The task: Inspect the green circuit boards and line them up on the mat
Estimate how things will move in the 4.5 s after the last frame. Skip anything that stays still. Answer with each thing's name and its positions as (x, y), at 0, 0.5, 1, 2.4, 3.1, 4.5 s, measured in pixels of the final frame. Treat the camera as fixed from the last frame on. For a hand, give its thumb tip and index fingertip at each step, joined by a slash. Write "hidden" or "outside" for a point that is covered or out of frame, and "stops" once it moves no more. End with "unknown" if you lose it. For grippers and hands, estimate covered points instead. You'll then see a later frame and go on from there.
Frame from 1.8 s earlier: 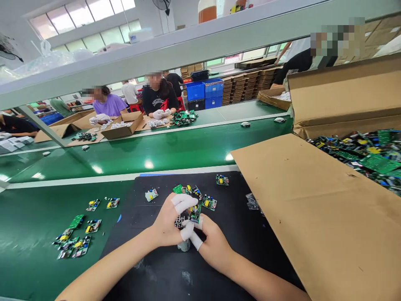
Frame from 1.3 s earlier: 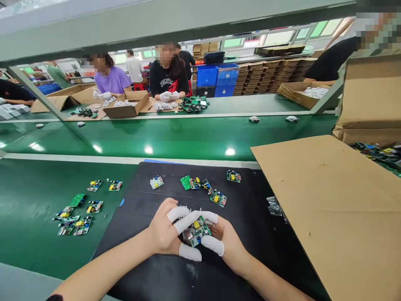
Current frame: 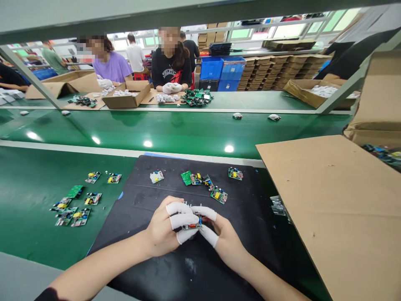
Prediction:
green circuit board with yellow transformer: (193, 223) (188, 211) (189, 210) (192, 213) (191, 213) (194, 212)
gray putty lump: hidden (199, 222) (205, 210) (215, 212) (209, 215) (213, 226)
left hand: (195, 224)/(197, 220) (191, 209)/(192, 207) (190, 209)/(192, 207) (197, 214)/(197, 213) (197, 213)/(198, 211) (194, 222)/(198, 198)
right hand: (196, 227)/(188, 211) (196, 227)/(192, 216) (205, 212)/(199, 200) (214, 211)/(210, 203) (209, 214)/(202, 209) (217, 227)/(208, 219)

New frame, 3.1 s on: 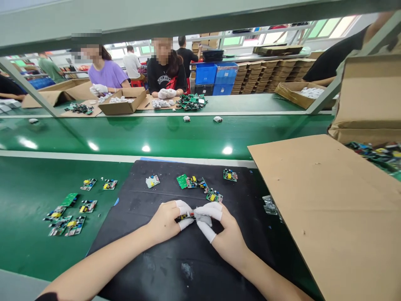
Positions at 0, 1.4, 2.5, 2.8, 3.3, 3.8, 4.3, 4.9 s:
green circuit board with yellow transformer: (186, 217) (189, 216) (185, 222) (186, 227) (177, 239) (192, 226) (193, 219) (192, 219)
gray putty lump: (204, 218) (207, 228) (214, 216) (211, 222) (206, 218) (211, 218) stops
left hand: (192, 217)/(193, 215) (189, 225)/(192, 201) (182, 231)/(196, 195) (180, 237)/(196, 197) (170, 235)/(206, 211) (192, 240)/(199, 212) (190, 228)/(195, 202) (189, 225)/(196, 205)
right hand: (203, 217)/(196, 211) (210, 229)/(202, 221) (211, 215)/(208, 208) (210, 220)/(204, 213) (205, 217)/(195, 217) (210, 216)/(206, 209) (209, 217)/(204, 211) (206, 217)/(203, 214)

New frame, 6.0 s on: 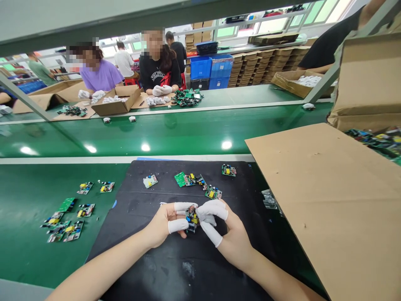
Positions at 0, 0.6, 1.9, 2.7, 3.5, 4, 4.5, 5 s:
green circuit board with yellow transformer: (192, 220) (185, 211) (190, 220) (190, 215) (187, 208) (187, 210) (181, 199) (186, 212)
gray putty lump: (208, 219) (200, 217) hidden (202, 214) stops
left hand: (192, 223)/(198, 207) (182, 209)/(192, 200) (189, 221)/(195, 209) (190, 218)/(192, 203) (184, 209)/(190, 196) (181, 207)/(191, 195) (176, 197)/(183, 188) (188, 222)/(185, 198)
right hand: (205, 218)/(199, 215) (204, 224)/(191, 210) (201, 217)/(188, 213) (209, 204)/(202, 199) (206, 193)/(204, 195) (208, 195)/(206, 197) (206, 208)/(201, 210) (201, 214)/(197, 211)

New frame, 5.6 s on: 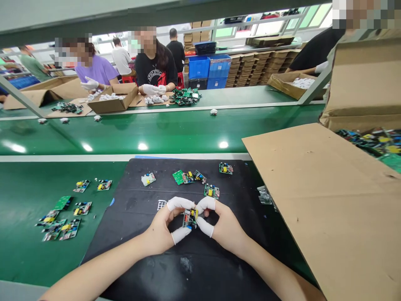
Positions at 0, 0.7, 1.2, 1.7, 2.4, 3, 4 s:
green circuit board with yellow transformer: (190, 218) (188, 212) (191, 217) (182, 203) (127, 179) (90, 185) (71, 196)
gray putty lump: (202, 214) (200, 214) (202, 213) (197, 210) (190, 212) (191, 214) hidden
circuit board with pale gray coating: (148, 179) (148, 179) (148, 179) (148, 179) (148, 179) (148, 179) (196, 219)
left hand: (190, 228)/(190, 207) (189, 224)/(187, 201) (188, 226)/(189, 202) (182, 212)/(179, 191) (127, 185)/(122, 172) (101, 181)/(92, 170) (190, 228)/(194, 206)
right hand: (200, 216)/(198, 216) (197, 215)/(198, 214) (199, 219)/(200, 220) (200, 208)/(198, 210) (196, 211)/(190, 209) (196, 209)/(190, 209) (209, 212)/(189, 208)

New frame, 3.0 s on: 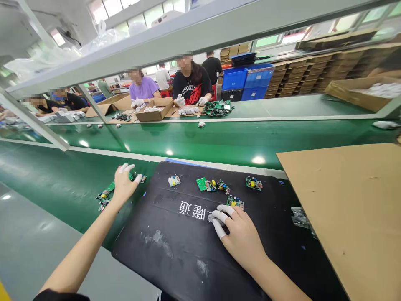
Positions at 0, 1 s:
circuit board with pale gray coating: (174, 181) (216, 224)
left hand: (140, 174)/(135, 165) (210, 227)/(216, 208)
right hand: (218, 215)/(212, 214) (230, 215)/(211, 209)

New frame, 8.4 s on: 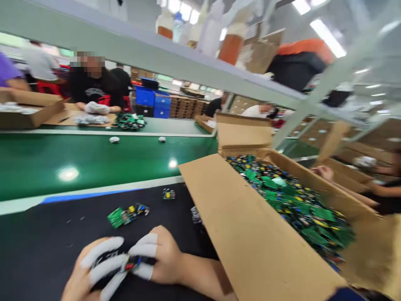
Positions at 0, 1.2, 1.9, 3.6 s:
green circuit board with yellow transformer: (132, 263) (133, 256) (134, 252) outside
green circuit board: (117, 217) (117, 217) (117, 217) (106, 235)
left hand: (116, 264)/(123, 257) (116, 261)/(123, 260) (121, 258)/(123, 255) (96, 229)/(89, 245)
right hand: (128, 268)/(129, 252) (140, 249)/(131, 237) (140, 249)/(131, 237) (136, 250)/(127, 250)

